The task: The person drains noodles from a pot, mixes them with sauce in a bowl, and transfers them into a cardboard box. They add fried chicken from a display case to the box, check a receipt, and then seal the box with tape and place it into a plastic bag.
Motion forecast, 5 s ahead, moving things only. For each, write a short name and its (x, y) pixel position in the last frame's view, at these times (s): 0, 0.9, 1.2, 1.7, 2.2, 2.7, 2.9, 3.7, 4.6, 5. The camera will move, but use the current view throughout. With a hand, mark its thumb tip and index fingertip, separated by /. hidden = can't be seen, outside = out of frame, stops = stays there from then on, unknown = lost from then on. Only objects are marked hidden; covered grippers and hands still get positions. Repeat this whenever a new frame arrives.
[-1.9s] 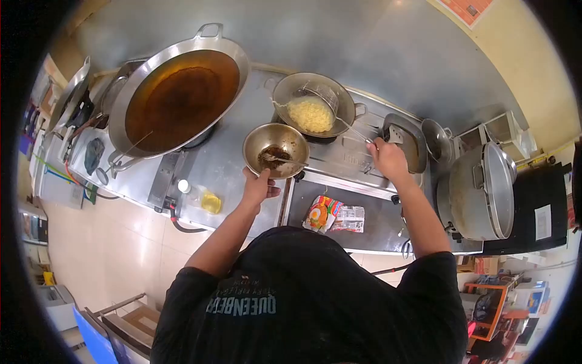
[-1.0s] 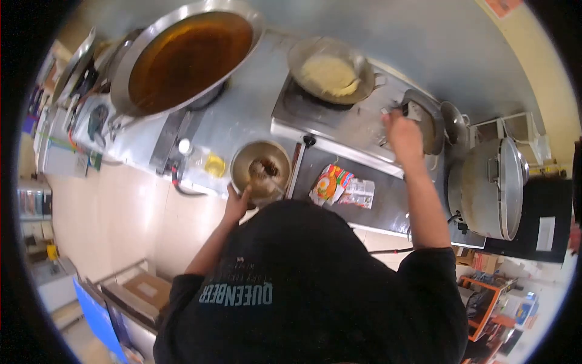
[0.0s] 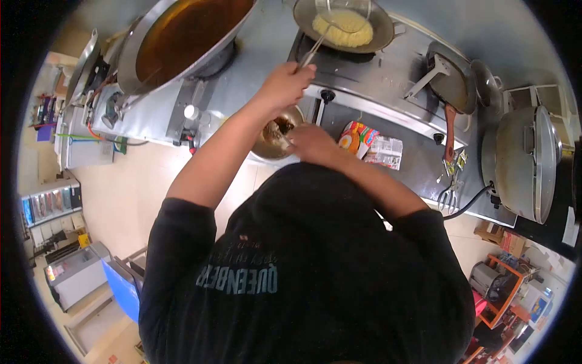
wire strainer with long handle: (342, 14) (336, 9) (337, 9) (338, 18) (337, 16) (339, 18) (337, 19) outside (239, 90) (272, 132)
metal fork: (281, 136) (387, 30) (359, 27) (370, 27) (384, 28) (354, 16) outside (434, 75) (442, 152) (419, 144)
clump of yellow noodles: (343, 28) (343, 28) (341, 26) (343, 28) (343, 25) (341, 26) (344, 18) outside (246, 93) (283, 138)
left hand: (313, 72)/(310, 83) (283, 36)/(272, 40) (297, 34)/(281, 44) (297, 37)/(277, 50) (297, 37)/(290, 52) (303, 40)/(294, 54) (298, 50)/(297, 65) (285, 47)/(290, 64) (258, 204)/(274, 216) (284, 219)/(281, 227)
right hand: (289, 150)/(291, 140) (400, 32)/(402, 33) (365, 30)/(368, 31) (375, 28)/(378, 30) (392, 22)/(393, 24) (365, 21)/(365, 22) (376, 6)/(379, 8) (433, 82)/(430, 82) (441, 150)/(436, 147) (423, 147)/(419, 141)

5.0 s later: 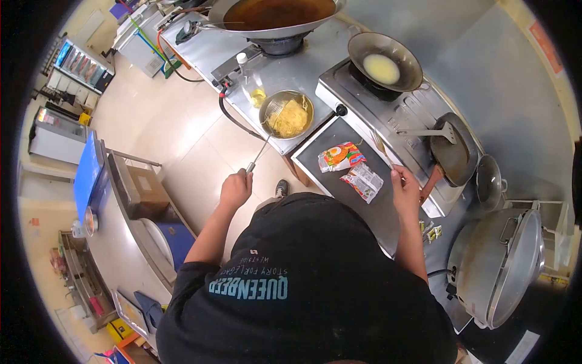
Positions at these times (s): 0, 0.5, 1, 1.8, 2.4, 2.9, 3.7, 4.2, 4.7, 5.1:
steel mixing bowl: (286, 115) (286, 115) (286, 115) (286, 115) (286, 115) (285, 117) (310, 148) (342, 303) outside outside
wire strainer with long handle: (286, 112) (284, 108) (273, 106) (265, 73) (388, 60) (383, 65) (383, 65) (383, 65) hidden hidden
metal fork: (385, 153) (335, 148) (330, 122) (301, 134) (334, 159) (349, 176) (309, 156) (324, 330) outside outside
clump of yellow noodles: (289, 118) (287, 120) (287, 120) (287, 120) (287, 120) (290, 119) (304, 139) (342, 306) outside outside
left hand: (251, 174)/(244, 180) (234, 171)/(225, 174) (211, 158)/(204, 158) (197, 131)/(196, 144) (337, 76)/(336, 92) (269, 118)/(260, 113) (281, 131)/(283, 134) (326, 297)/(326, 298) outside outside
right hand: (393, 172)/(392, 168) (348, 163)/(348, 160) (337, 130)/(336, 126) (311, 146)/(310, 138) (337, 180)/(340, 177) (357, 193)/(358, 191) (307, 161)/(310, 167) (321, 331)/(317, 333) outside outside

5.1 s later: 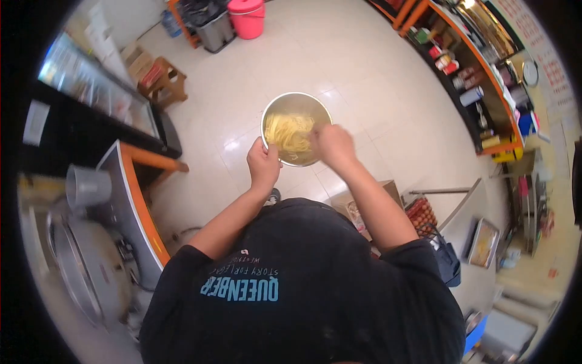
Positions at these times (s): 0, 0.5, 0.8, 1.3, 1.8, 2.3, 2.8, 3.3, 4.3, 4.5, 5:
steel mixing bowl: (296, 129) (380, 54) (407, 40) (429, 24) (449, 22) (454, 20) (460, 13) stops
metal fork: (309, 133) (394, 56) (423, 48) (442, 27) (457, 26) (466, 17) (464, 13) (468, 15) (467, 10) stops
clump of yellow noodles: (290, 131) (373, 58) (402, 43) (427, 25) (446, 23) (454, 19) (456, 13) stops
left hand: (273, 144)/(274, 151) (365, 49)/(366, 52) (395, 33)/(396, 36) (420, 15)/(420, 17) (443, 15)/(443, 16) (448, 15)/(448, 15) (455, 7)/(455, 8) (459, 9)/(459, 9) (459, 6)/(459, 6) (458, 7)/(458, 7) (455, 8)/(454, 8)
right hand: (321, 140)/(327, 144) (395, 59)/(397, 65) (424, 48)/(426, 52) (440, 25)/(442, 28) (458, 27)/(459, 29) (470, 20)/(469, 20) (466, 14)/(466, 16) (469, 15)/(469, 17) (468, 11)/(468, 12) stops

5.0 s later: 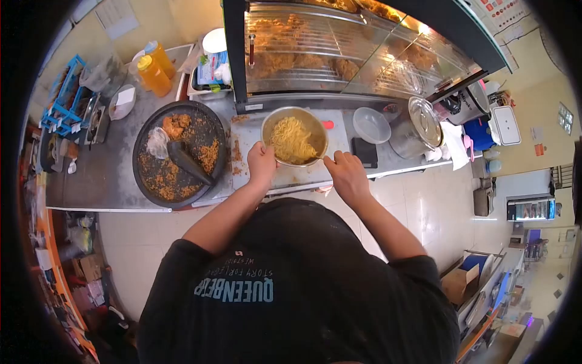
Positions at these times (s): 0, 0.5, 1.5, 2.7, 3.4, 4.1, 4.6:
steel mixing bowl: (295, 136) (286, 158) (289, 152) (280, 146) stops
metal fork: (317, 157) (316, 176) (300, 156) (299, 156) (324, 142) (335, 117) (313, 136)
clump of yellow noodles: (293, 139) (285, 159) (285, 150) (278, 148) (283, 150) stops
left hand: (270, 147)/(270, 153) (266, 172)/(269, 177) (272, 164)/(269, 171) (262, 161)/(263, 169) (265, 164)/(266, 172) (252, 167)/(256, 178) (255, 162)/(259, 172)
right hand: (333, 168)/(331, 160) (339, 192)/(326, 178) (303, 154)/(308, 155) (312, 166)/(306, 157) (345, 150)/(341, 148) (348, 119)/(348, 121) (333, 139)/(330, 138)

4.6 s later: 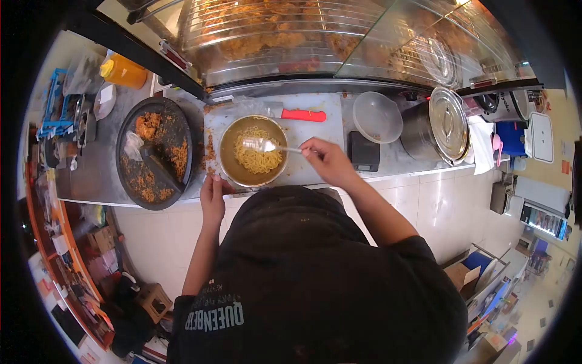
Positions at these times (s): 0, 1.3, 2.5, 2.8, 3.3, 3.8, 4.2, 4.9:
metal fork: (280, 147) (296, 133) (283, 139) (290, 139) (283, 158) (278, 143) (304, 168) (272, 135)
clump of yellow noodles: (257, 152) (257, 152) (257, 150) (250, 146) (253, 154) (247, 141) (251, 149) (254, 145)
left hand: (217, 175)/(223, 184) (222, 177)/(222, 182) (241, 176)/(242, 171) (239, 177)/(239, 173) (235, 171)/(235, 171) (239, 179)/(239, 175) (240, 177)/(240, 178) (259, 259)/(254, 252)
right hand: (307, 152)/(304, 149) (319, 144)/(315, 145) (281, 143)/(285, 142) (291, 148)/(290, 149) (281, 174)/(278, 172) (278, 159)/(275, 164) (330, 196)/(312, 184) (339, 218)/(336, 214)

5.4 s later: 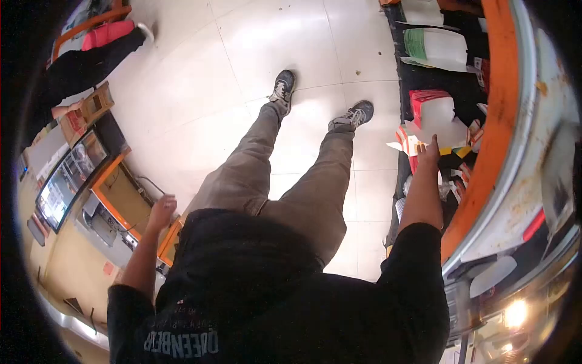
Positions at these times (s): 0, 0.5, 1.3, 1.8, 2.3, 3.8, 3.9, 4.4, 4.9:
red and white cardboard box: (435, 111) (450, 133) (454, 117) hidden hidden hidden hidden hidden hidden
colourful printed cardboard takeaway box: hidden hidden hidden hidden hidden (215, 253) (156, 336) outside outside
left hand: (174, 203)/(174, 199) (240, 160)/(243, 150) (218, 166)/(222, 155) (207, 184)/(209, 174) (202, 189)/(205, 179) (150, 200)/(99, 165) (134, 220)/(76, 177) unknown
right hand: (433, 137)/(429, 140) (442, 153)/(445, 161) (440, 56)/(462, 69) (450, 59)/(455, 63) (457, 63)/(460, 67) (300, 278)/(283, 269) outside unknown

